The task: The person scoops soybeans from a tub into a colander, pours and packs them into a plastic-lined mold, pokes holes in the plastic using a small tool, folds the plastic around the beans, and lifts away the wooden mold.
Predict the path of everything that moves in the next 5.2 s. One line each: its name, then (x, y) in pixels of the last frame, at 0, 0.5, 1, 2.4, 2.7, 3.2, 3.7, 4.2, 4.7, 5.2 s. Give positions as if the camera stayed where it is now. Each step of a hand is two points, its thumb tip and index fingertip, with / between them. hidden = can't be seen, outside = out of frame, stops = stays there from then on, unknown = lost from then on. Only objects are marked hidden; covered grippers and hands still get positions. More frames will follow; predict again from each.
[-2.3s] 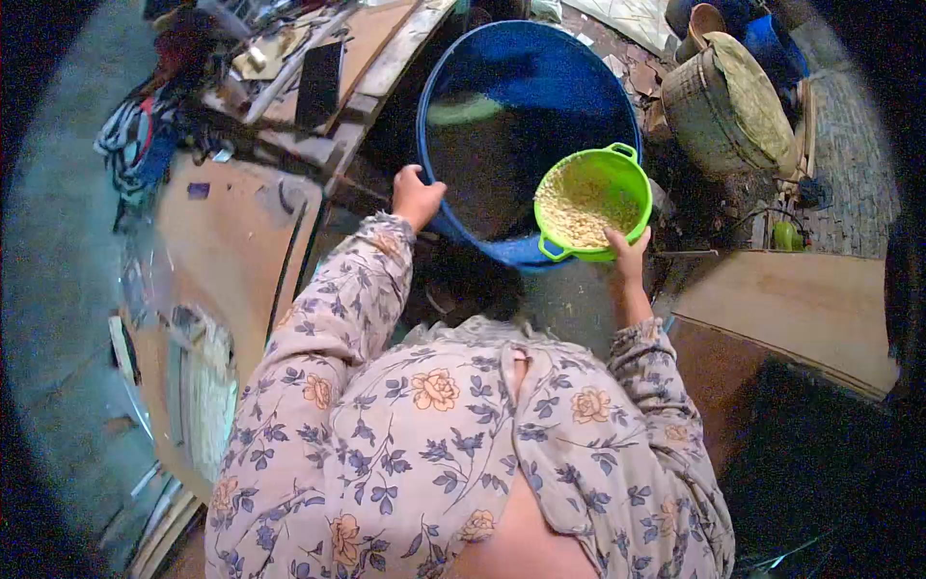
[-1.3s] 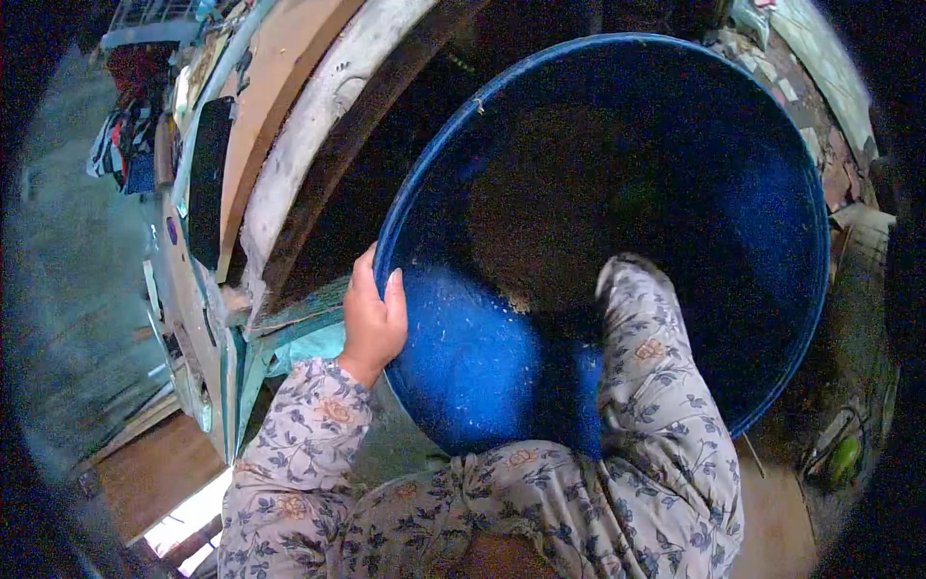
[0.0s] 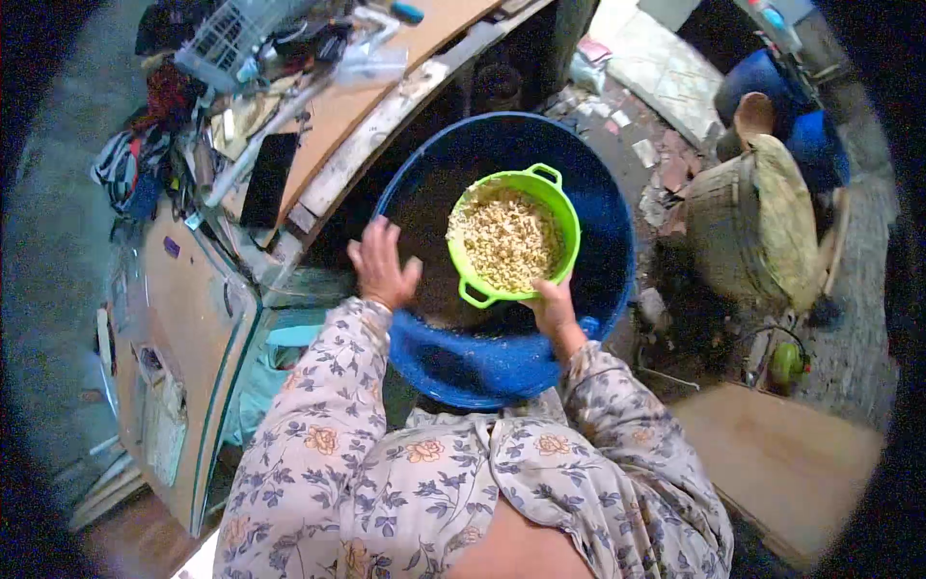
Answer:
green plastic colander: (514, 236) (537, 308) (534, 328) (172, 517) (148, 484) (140, 473) (133, 469) (140, 477) (144, 486) (142, 493)
left hand: (414, 257)/(393, 227) (452, 326)/(471, 313) (471, 353)/(481, 339) (185, 546)/(172, 511) (155, 511)/(155, 483) (140, 494)/(143, 471) (131, 483)/(143, 476) (140, 493)/(148, 480) (152, 503)/(151, 485) (141, 505)/(144, 490)
right hand: (536, 281)/(549, 249) (634, 310)/(604, 272) (622, 309)/(590, 292) (169, 527)/(150, 461) (138, 485)/(131, 428) (128, 469)/(126, 420) (121, 465)/(120, 423) (127, 466)/(125, 431) (132, 478)/(124, 446) (133, 483)/(126, 452)

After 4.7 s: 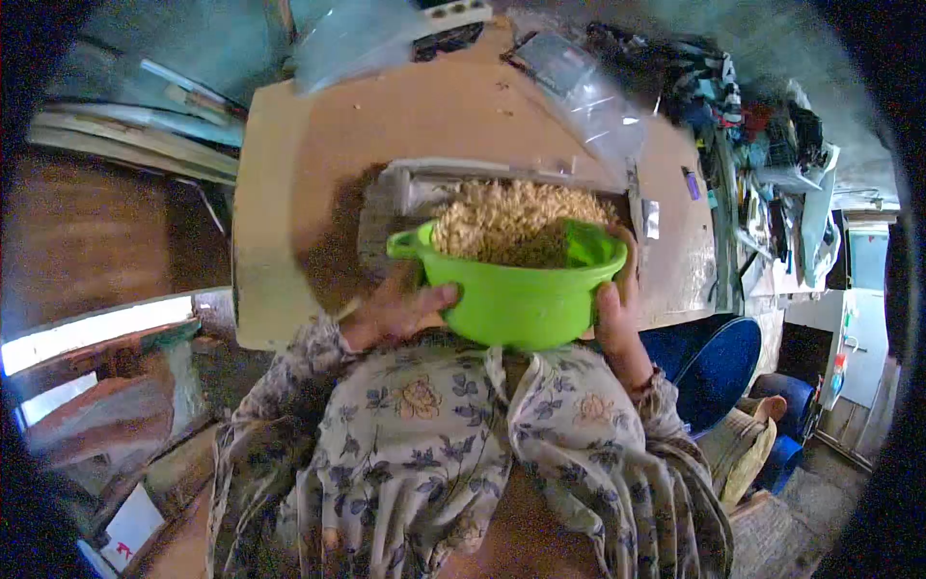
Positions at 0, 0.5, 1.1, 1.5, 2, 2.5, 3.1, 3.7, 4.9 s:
green plastic colander: (517, 275) (486, 275) (541, 281) (592, 282) (616, 280) (604, 251) (498, 146) (418, 154) (327, 179)
left hand: (464, 300)/(477, 267) (415, 277)/(432, 252) (505, 290)/(511, 275) (570, 285)/(573, 269) (625, 289)/(620, 280) (512, 191)/(541, 200) (455, 182)/(442, 158) (384, 208)/(363, 185) (296, 238)/(299, 236)
right hand: (593, 278)/(614, 229) (559, 274)/(582, 222) (622, 294)/(633, 245) (670, 296)/(672, 255) (685, 288)/(688, 252) (664, 334)/(713, 266) (516, 154)/(498, 150) (424, 131)/(405, 143) (459, 170)/(456, 164)

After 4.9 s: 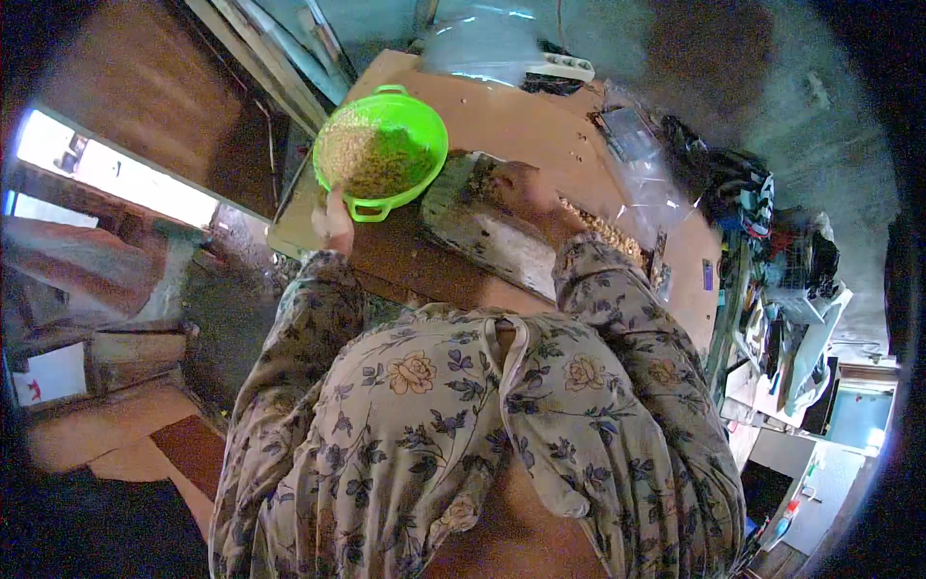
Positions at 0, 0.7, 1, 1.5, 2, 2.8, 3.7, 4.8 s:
left hand: (333, 187)/(335, 189) (321, 192)/(306, 190) (319, 192)/(304, 188) (326, 196)/(304, 192) (328, 198)/(308, 194) (335, 193)/(317, 192) (339, 204)/(332, 208) (333, 199)/(323, 201)
right hand: (500, 182)/(499, 177) (483, 193)/(488, 182) (495, 186)/(502, 185) (502, 172)/(506, 171) (503, 206)/(501, 194) (552, 220)/(550, 203) (547, 228)/(542, 214) (616, 263)/(619, 248)

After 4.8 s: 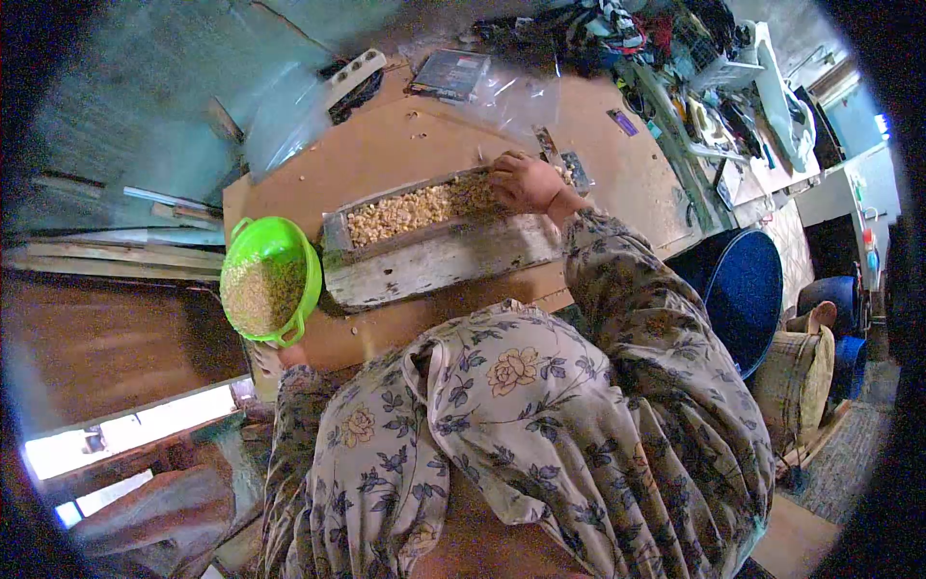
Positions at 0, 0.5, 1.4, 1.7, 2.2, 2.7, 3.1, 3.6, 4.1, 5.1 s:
thin flat scraper stick: (554, 156) (554, 156) (554, 156) (556, 162) (560, 171) (564, 182) (561, 166) (572, 169) (585, 208) (585, 208)
right hand: (500, 198)/(492, 183) (478, 199)/(470, 185) (487, 190)/(477, 183) (509, 164)/(503, 164) (519, 160)/(517, 161) (578, 196)/(588, 196) (580, 205)/(582, 195) (583, 197)/(586, 191) (522, 186)/(510, 174) (553, 176)/(547, 167)

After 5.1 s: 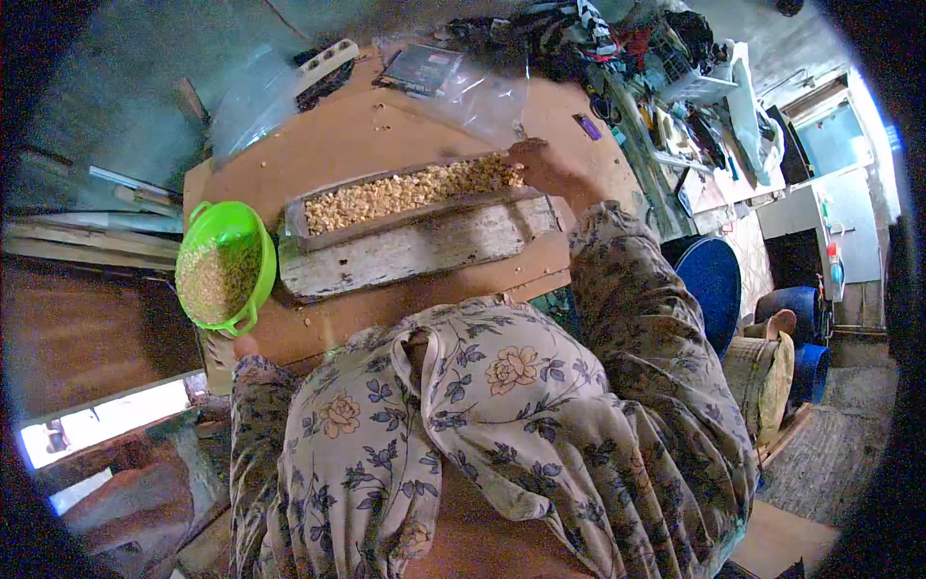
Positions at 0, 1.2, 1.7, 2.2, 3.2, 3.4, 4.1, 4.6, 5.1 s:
thin flat scraper stick: (551, 210) (551, 210) (544, 177) (538, 214) (338, 258) (325, 269) (564, 187) (580, 159) (580, 159)
left hand: (225, 328)/(217, 334) (223, 327)/(215, 334) (178, 327)/(159, 327) (371, 241)/(373, 232) (332, 235)/(297, 212) (328, 236)/(294, 212) (334, 221)/(304, 193) (350, 216)/(320, 196) (357, 215)/(332, 194)
right hand: (517, 173)/(511, 163) (527, 162)/(514, 156) (551, 197)/(555, 195) (542, 234)/(537, 231) (376, 264)/(374, 262) (368, 273)/(369, 269) (565, 194)/(559, 194) (574, 170)/(576, 170) (473, 186)/(467, 174)

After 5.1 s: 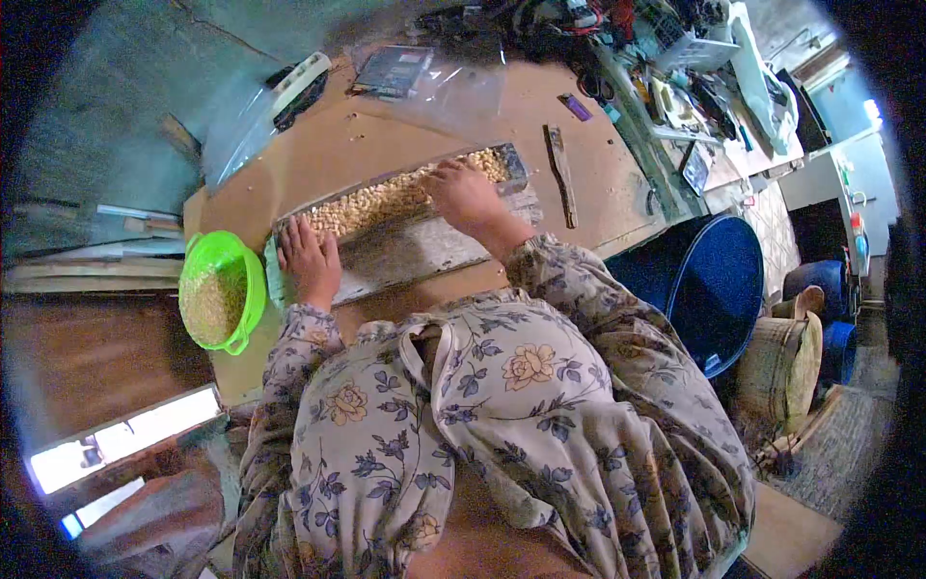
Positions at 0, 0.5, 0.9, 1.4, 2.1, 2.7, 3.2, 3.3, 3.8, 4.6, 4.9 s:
left hand: (328, 236)/(302, 218) (323, 236)/(298, 216) (322, 239)/(297, 215) (320, 242)/(296, 220) (320, 240)/(290, 222) (341, 245)/(310, 217) (296, 266)/(291, 247) (290, 256)/(290, 248) (290, 236)/(287, 236) (284, 230)/(275, 201) (287, 227)/(284, 217)
right hand: (436, 193)/(430, 181) (547, 164)/(544, 161) (535, 170)/(538, 172) (476, 169)/(472, 153) (511, 185)/(507, 148) (474, 199)/(459, 159) (506, 191)/(496, 169) (503, 182)/(496, 168) (494, 160)/(495, 152) (487, 155)/(469, 116) (487, 156)/(471, 126)

